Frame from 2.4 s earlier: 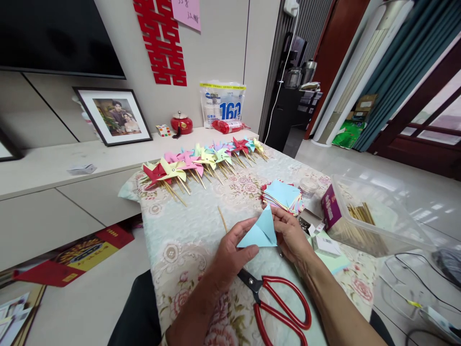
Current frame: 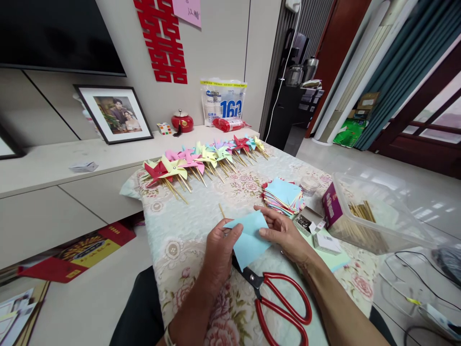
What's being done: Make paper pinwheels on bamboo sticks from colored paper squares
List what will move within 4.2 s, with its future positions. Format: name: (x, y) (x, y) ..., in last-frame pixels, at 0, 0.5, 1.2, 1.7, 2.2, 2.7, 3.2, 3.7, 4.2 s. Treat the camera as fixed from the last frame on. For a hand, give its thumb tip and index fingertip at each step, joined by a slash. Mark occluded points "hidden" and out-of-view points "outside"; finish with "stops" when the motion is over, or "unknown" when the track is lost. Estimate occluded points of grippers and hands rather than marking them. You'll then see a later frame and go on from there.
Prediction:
light blue pinwheel paper: (250, 236) (259, 221) (246, 223) (241, 223) (237, 224) (243, 228) (247, 233) stops
left hand: (246, 225)/(240, 226) (253, 230)/(248, 215) (248, 227)/(245, 225) (247, 226)/(246, 220) (244, 226)/(240, 224) (246, 229)/(245, 228) (251, 233)/(251, 229) (242, 221)/(245, 237) (251, 233)/(250, 231)
right hand: (259, 233)/(254, 210) (259, 220)/(260, 211) (253, 226)/(252, 215) (250, 228)/(251, 214) (269, 212)/(262, 207) (274, 212)/(261, 209) (258, 229)/(254, 213) stops

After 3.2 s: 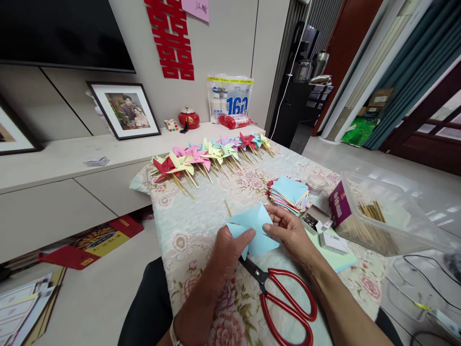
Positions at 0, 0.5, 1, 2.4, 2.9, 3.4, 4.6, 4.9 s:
light blue pinwheel paper: (254, 229) (255, 225) (256, 229) (247, 214) (248, 216) (250, 217) (257, 232) (258, 232)
left hand: (257, 229)/(257, 225) (249, 217)/(251, 233) (257, 229)/(256, 228) (248, 218)/(246, 224) (249, 222)/(252, 228) (251, 223)/(251, 230) (258, 233)/(253, 242) (259, 235)/(253, 244)
right hand: (265, 225)/(260, 210) (266, 221)/(263, 208) (264, 224)/(261, 210) (255, 234)/(251, 238) (256, 228)/(260, 237) (256, 228)/(260, 237) (262, 231)/(260, 203) (261, 235)/(260, 205)

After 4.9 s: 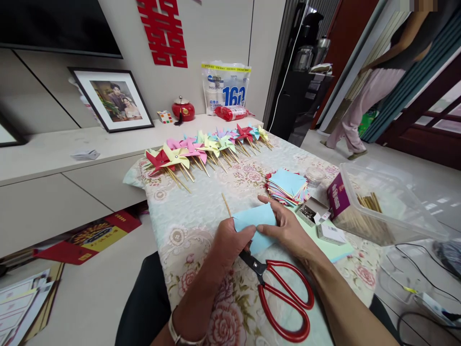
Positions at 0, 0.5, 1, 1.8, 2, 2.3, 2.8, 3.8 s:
light blue pinwheel paper: (256, 225) (255, 217) (251, 221) (241, 216) (242, 215) (243, 215) stops
left hand: (256, 227)/(251, 237) (261, 223)/(259, 214) (251, 220)/(250, 214) (246, 218)/(243, 216) (247, 219)/(245, 217) (250, 221)/(246, 221) (252, 223)/(248, 221) (253, 225)/(250, 225)
right hand: (258, 228)/(258, 198) (257, 219)/(260, 195) (265, 210)/(269, 193) (252, 233)/(246, 235) (251, 231)/(251, 237) (253, 228)/(256, 235) (254, 227)/(259, 234) (255, 228)/(260, 235)

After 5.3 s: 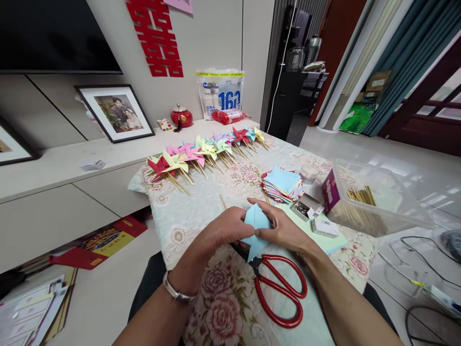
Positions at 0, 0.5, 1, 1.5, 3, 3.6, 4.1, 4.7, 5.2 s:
light blue pinwheel paper: (256, 228) (263, 214) (258, 214) (249, 216) (240, 214) (246, 219) (247, 220) (248, 221) (255, 229)
left hand: (251, 235)/(250, 234) (258, 210)/(257, 210) (260, 216)/(257, 214) (248, 215)/(248, 214) (242, 216)/(242, 215) (250, 221)/(246, 222) (251, 223)/(248, 223) (250, 225)/(248, 228) (251, 229)/(251, 231)
right hand: (258, 233)/(248, 199) (264, 214)/(264, 186) (258, 216)/(260, 189) (265, 205)/(267, 190) (251, 226)/(249, 227) (252, 225)/(258, 229) (254, 226)/(260, 231) (252, 227)/(259, 232) (266, 210)/(262, 190)

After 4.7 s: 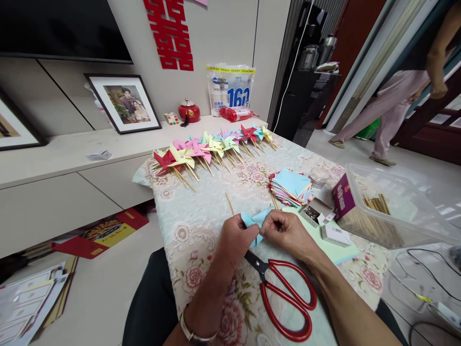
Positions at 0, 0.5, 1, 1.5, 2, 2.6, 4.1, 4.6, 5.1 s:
light blue pinwheel paper: (256, 223) (264, 232) (265, 235) (266, 234) (272, 215) (263, 220) (251, 221) (254, 221) (255, 222)
left hand: (258, 228)/(256, 230) (260, 232)/(259, 234) (261, 238)/(257, 238) (262, 235)/(261, 234) (280, 216)/(274, 209) (269, 220)/(267, 214) (255, 219)/(256, 216) (261, 223)/(260, 223) (262, 224)/(259, 226)
right hand: (260, 230)/(267, 236) (278, 213)/(273, 191) (266, 237)/(256, 202) (269, 235)/(258, 202) (276, 216)/(276, 188) (268, 222)/(266, 197) (266, 230)/(263, 228) (266, 227)/(267, 232) (271, 226)/(270, 230)

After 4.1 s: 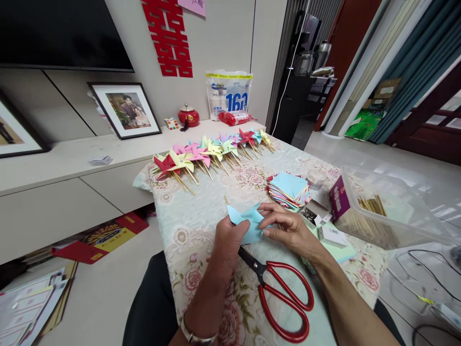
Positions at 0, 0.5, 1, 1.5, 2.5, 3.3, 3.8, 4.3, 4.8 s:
light blue pinwheel paper: (249, 223) (252, 224) (252, 224) (254, 224) (253, 224) (258, 226) (260, 228) (250, 218) (246, 216)
left hand: (253, 222)/(253, 218) (258, 225)/(258, 225) (259, 226)/(256, 228) (260, 227)/(257, 228) (258, 227)/(255, 230) (261, 229)/(260, 230) (265, 230)/(262, 231) (253, 217)/(250, 219) (250, 216)/(245, 215)
right hand: (263, 232)/(260, 230) (264, 229)/(264, 233) (268, 227)/(267, 232) (269, 228)/(270, 232) (268, 228)/(268, 233) (265, 229)/(264, 198) (266, 230)/(262, 200) (294, 236)/(290, 241) (289, 241)/(287, 247)

